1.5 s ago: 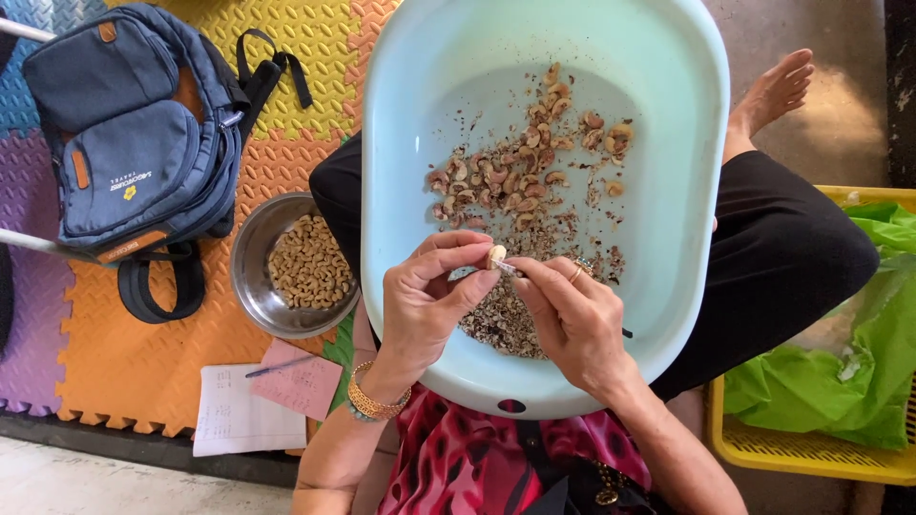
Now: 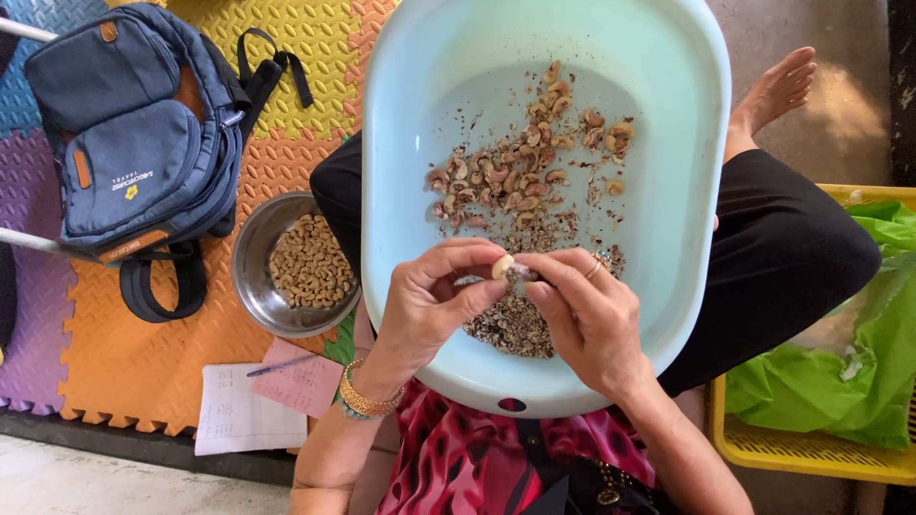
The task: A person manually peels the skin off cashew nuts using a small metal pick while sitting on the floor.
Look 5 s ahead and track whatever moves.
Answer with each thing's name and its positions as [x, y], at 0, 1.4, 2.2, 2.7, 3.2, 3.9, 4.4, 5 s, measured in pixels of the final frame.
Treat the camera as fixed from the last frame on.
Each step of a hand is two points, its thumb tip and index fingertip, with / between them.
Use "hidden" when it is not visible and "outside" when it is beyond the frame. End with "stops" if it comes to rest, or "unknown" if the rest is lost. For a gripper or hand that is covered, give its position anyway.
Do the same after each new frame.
small metal pick with black handle: [561, 296] [569, 301] [576, 299] [568, 301] [577, 298] [572, 298] [585, 305] [572, 303]
right hand: [538, 277]/[519, 260] [523, 286]/[509, 277] [522, 283]/[509, 268] [524, 287]/[506, 278] [521, 286]/[508, 270] [521, 286]/[508, 270] [522, 285]/[507, 266] [525, 292]/[510, 276]

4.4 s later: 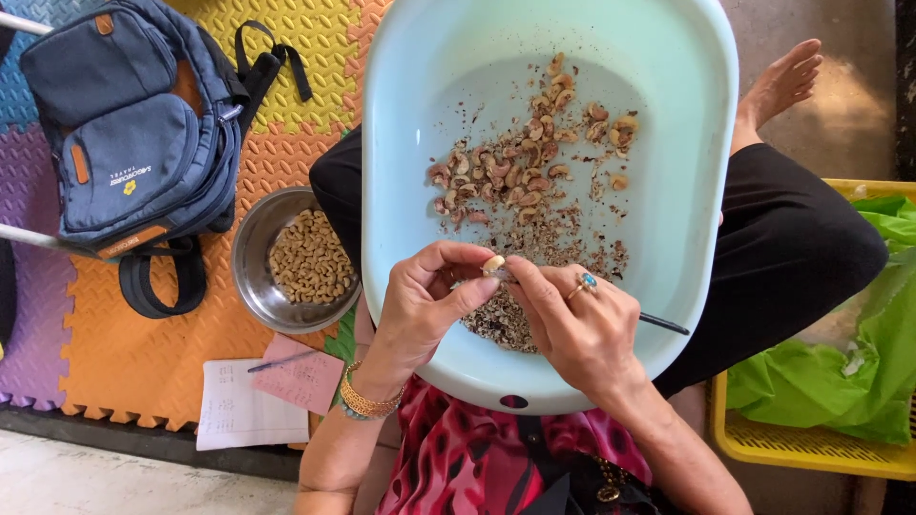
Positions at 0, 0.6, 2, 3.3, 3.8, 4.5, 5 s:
small metal pick with black handle: [588, 302] [575, 300] [579, 294] [567, 302] [560, 298] [564, 300] [571, 295]

